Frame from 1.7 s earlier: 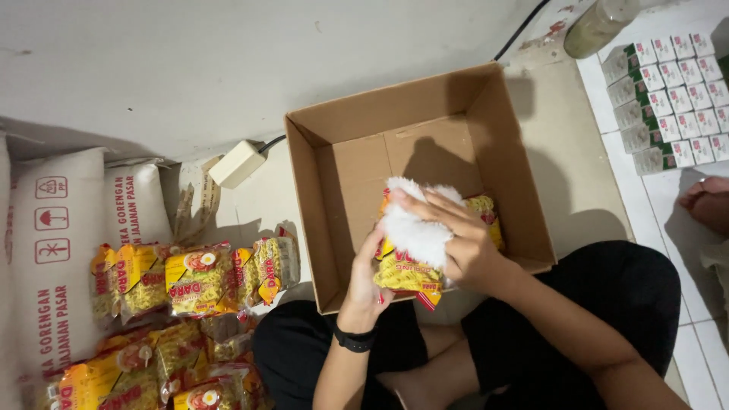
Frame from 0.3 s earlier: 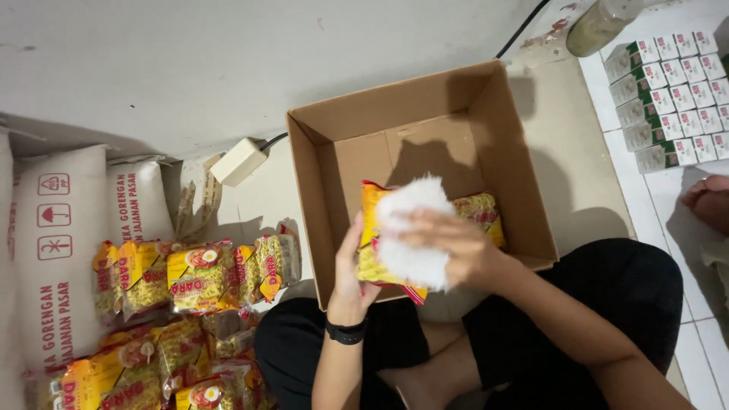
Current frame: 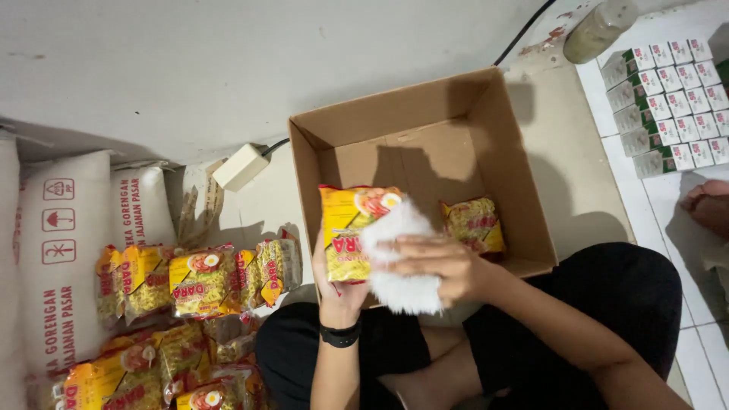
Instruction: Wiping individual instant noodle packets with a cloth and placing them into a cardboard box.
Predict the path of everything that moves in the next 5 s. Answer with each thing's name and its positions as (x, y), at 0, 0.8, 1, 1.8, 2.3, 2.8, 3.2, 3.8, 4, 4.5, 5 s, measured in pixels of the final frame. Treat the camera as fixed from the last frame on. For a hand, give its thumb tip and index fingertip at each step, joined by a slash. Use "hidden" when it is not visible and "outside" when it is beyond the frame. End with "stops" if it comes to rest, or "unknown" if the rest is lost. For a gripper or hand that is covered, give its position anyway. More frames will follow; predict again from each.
yellow instant noodle packet: (362, 233) (383, 238) (363, 229) (394, 228) (419, 247) (419, 247) (414, 239) (421, 243) (426, 248) (419, 243) (422, 240)
fluffy white cloth: (403, 257) (430, 223) (411, 257) (425, 219) (429, 224) (437, 224) (453, 232) (459, 232) (458, 229) (460, 235) (462, 237)
left hand: (321, 224)/(351, 209) (335, 227)/(361, 218) (318, 238)/(348, 229) (349, 212)/(381, 209) (390, 226)/(415, 231) (402, 229)/(394, 199) (430, 260)/(401, 205) (439, 285)/(417, 222) (442, 291)/(420, 229) (432, 288)/(413, 224) (439, 284)/(419, 222)
right hand: (421, 300)/(416, 280) (449, 284)/(422, 229) (409, 290)/(403, 272) (426, 256)/(421, 247) (418, 259)/(414, 249) (429, 251)/(416, 234) (452, 254)/(456, 225) (455, 251)/(454, 227) (455, 266)/(455, 227) (465, 258)/(454, 233) (469, 256)/(456, 237)

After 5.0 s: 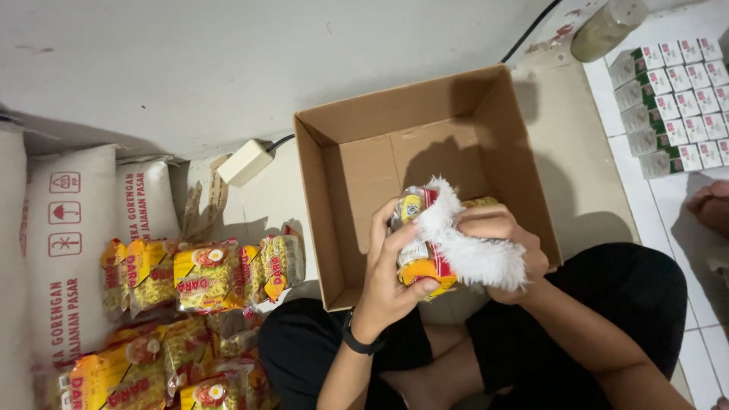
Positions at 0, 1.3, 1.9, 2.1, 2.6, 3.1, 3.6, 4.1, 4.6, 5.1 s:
yellow instant noodle packet: (424, 241) (401, 243) (385, 224) (391, 227) (393, 227) (396, 231) (394, 238) (396, 237) (406, 242) (385, 226)
fluffy white cloth: (465, 239) (419, 230) (407, 254) (432, 324) (412, 249) (409, 270) (421, 249) (432, 219) (433, 210) (410, 234)
left hand: (441, 287)/(421, 224) (379, 235)/(387, 216) (342, 219)/(371, 205) (343, 209)/(383, 202) (351, 214)/(387, 210) (350, 207)/(391, 204) (354, 222)/(381, 210) (351, 215)/(385, 211) (366, 211)/(401, 210) (345, 206)/(384, 201)
right hand: (472, 259)/(459, 239) (420, 280)/(414, 253) (416, 293)/(403, 272) (455, 312)/(457, 308) (403, 295)/(389, 252) (416, 289)/(393, 279) (447, 287)/(410, 240) (430, 249)/(413, 223) (437, 228)/(428, 201) (407, 257)/(398, 231)

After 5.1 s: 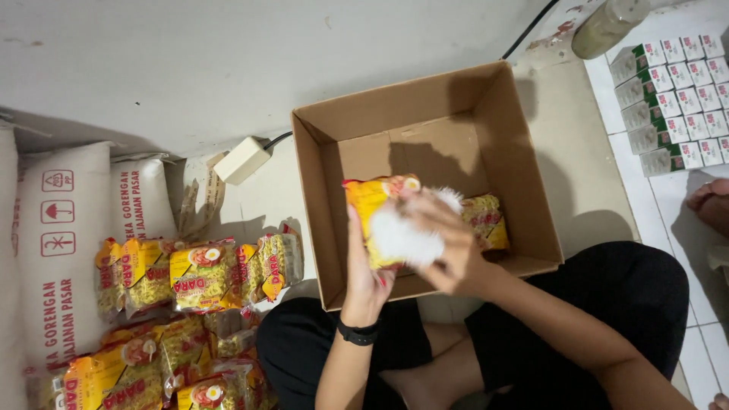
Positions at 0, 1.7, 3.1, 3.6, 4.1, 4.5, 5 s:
yellow instant noodle packet: (385, 222) (409, 193) (415, 223) (418, 216) (416, 196) (407, 205) (410, 212)
fluffy white cloth: (410, 230) (453, 168) (437, 189) (429, 209) (431, 229) (429, 235) (434, 217)
left hand: (345, 202)/(385, 197) outside (379, 206)/(397, 186) (383, 211)/(391, 188) (345, 218)/(379, 193) (359, 215)/(391, 194) (378, 221)/(396, 209)
right hand: (407, 253)/(399, 227) (426, 198)/(435, 175) (430, 204)/(416, 192) (407, 243)/(396, 222) (421, 250)/(399, 246) (422, 251)/(420, 253) (454, 288)/(416, 216)

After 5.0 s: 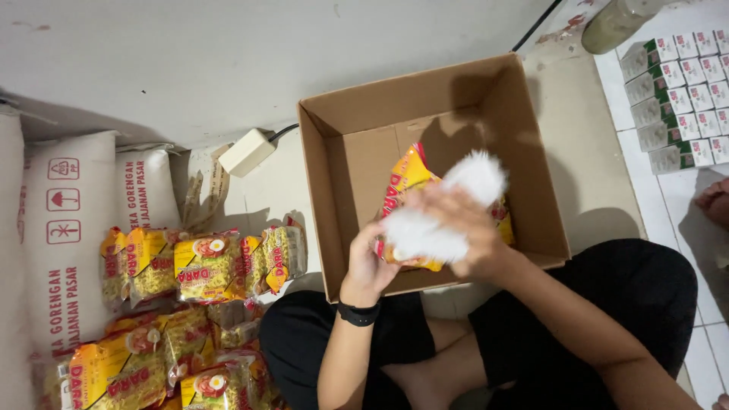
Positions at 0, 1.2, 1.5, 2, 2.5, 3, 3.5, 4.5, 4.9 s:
yellow instant noodle packet: (417, 207) (415, 217) (418, 225) (417, 220) (413, 216) (409, 205) (406, 210) (415, 221) (407, 208)
fluffy white cloth: (442, 212) (450, 232) (457, 214) (439, 214) (492, 224) (446, 193) (441, 220) (467, 212) (429, 266)
left hand: (385, 216)/(403, 204) (381, 214)/(407, 206) (385, 216)/(411, 208) (379, 207)/(406, 202) (370, 206)/(396, 197) (375, 204)/(402, 191) (370, 205)/(396, 194) (393, 217)/(410, 197) (368, 212)/(388, 201)
right hand: (462, 284)/(424, 211) (438, 284)/(421, 245) (439, 242)/(443, 236) (454, 254)/(432, 211) (489, 217)/(503, 241) (412, 240)/(440, 228) (439, 284)/(439, 283) (447, 274)/(437, 246) (405, 267)/(381, 280)

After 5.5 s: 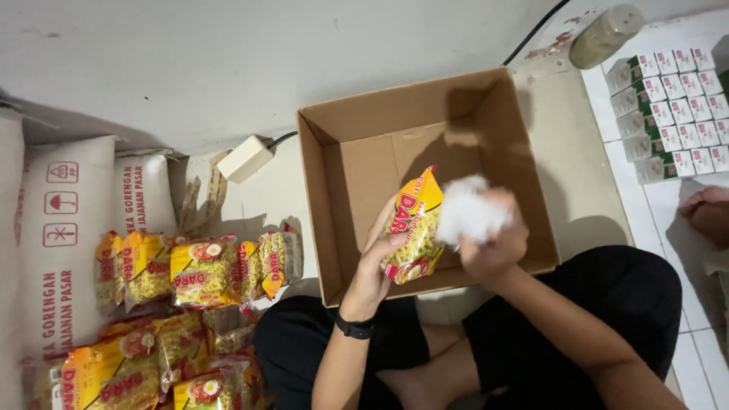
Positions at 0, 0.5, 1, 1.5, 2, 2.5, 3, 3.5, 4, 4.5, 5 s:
yellow instant noodle packet: (415, 228) (412, 243) (426, 260) (427, 260) (421, 260) (417, 257) (417, 261) (414, 252) (408, 245) (414, 257) (408, 253)
fluffy white cloth: (467, 211) (465, 197) (466, 223) (481, 236) (477, 243) (475, 238) (468, 214) (463, 216) (460, 219) (467, 227) (468, 241)
left hand: (411, 230)/(404, 182) (416, 291)/(419, 205) (439, 302)/(423, 246) (442, 306)/(422, 239) (434, 310)/(422, 235) (430, 309)/(419, 230) (426, 316)/(423, 236) (427, 300)/(418, 224) (420, 295)/(409, 218) (425, 310)/(417, 230) (422, 305)/(411, 227)
right hand: (462, 216)/(473, 202) (465, 210)/(476, 201) (458, 270)/(480, 214) (476, 268)/(480, 244) (468, 261)/(473, 245) (466, 261)/(467, 245) (483, 251)/(474, 200) (471, 248)/(464, 200) (471, 248)/(463, 233) (480, 266)/(466, 215) (457, 265)/(464, 249)

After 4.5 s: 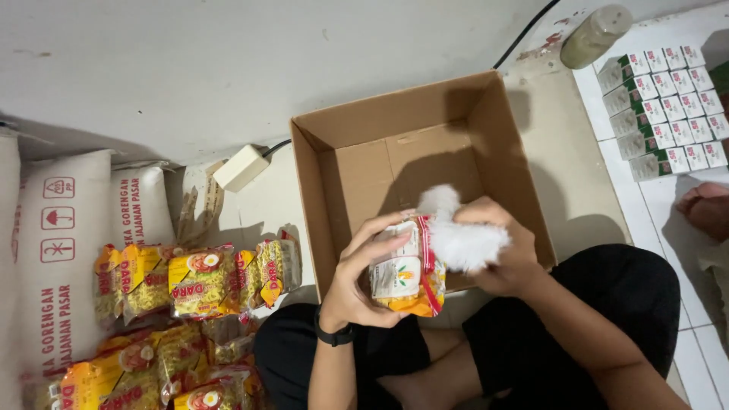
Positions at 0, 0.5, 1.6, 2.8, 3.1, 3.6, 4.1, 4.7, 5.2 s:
yellow instant noodle packet: (408, 264) (402, 259) (404, 234) (411, 238) (410, 237) (393, 231) (379, 227) (411, 248) (407, 243)
fluffy white cloth: (460, 232) (461, 247) (464, 218) (436, 243) (437, 233) (423, 237) (426, 247) (456, 218) (447, 219)
left hand: (419, 316)/(410, 237) (417, 311)/(404, 234) (413, 260)/(392, 189) (400, 213)/(394, 182) (391, 211)/(407, 193) (350, 218)/(377, 204) (331, 204)/(364, 182) (395, 251)/(401, 193) (379, 234)/(400, 213)
right hand: (473, 271)/(459, 221) (452, 271)/(457, 254) (464, 235)/(488, 218) (436, 283)/(422, 253) (438, 250)/(432, 223) (420, 258)/(411, 240) (429, 284)/(402, 264) (456, 223)/(461, 197) (443, 229)/(445, 208)

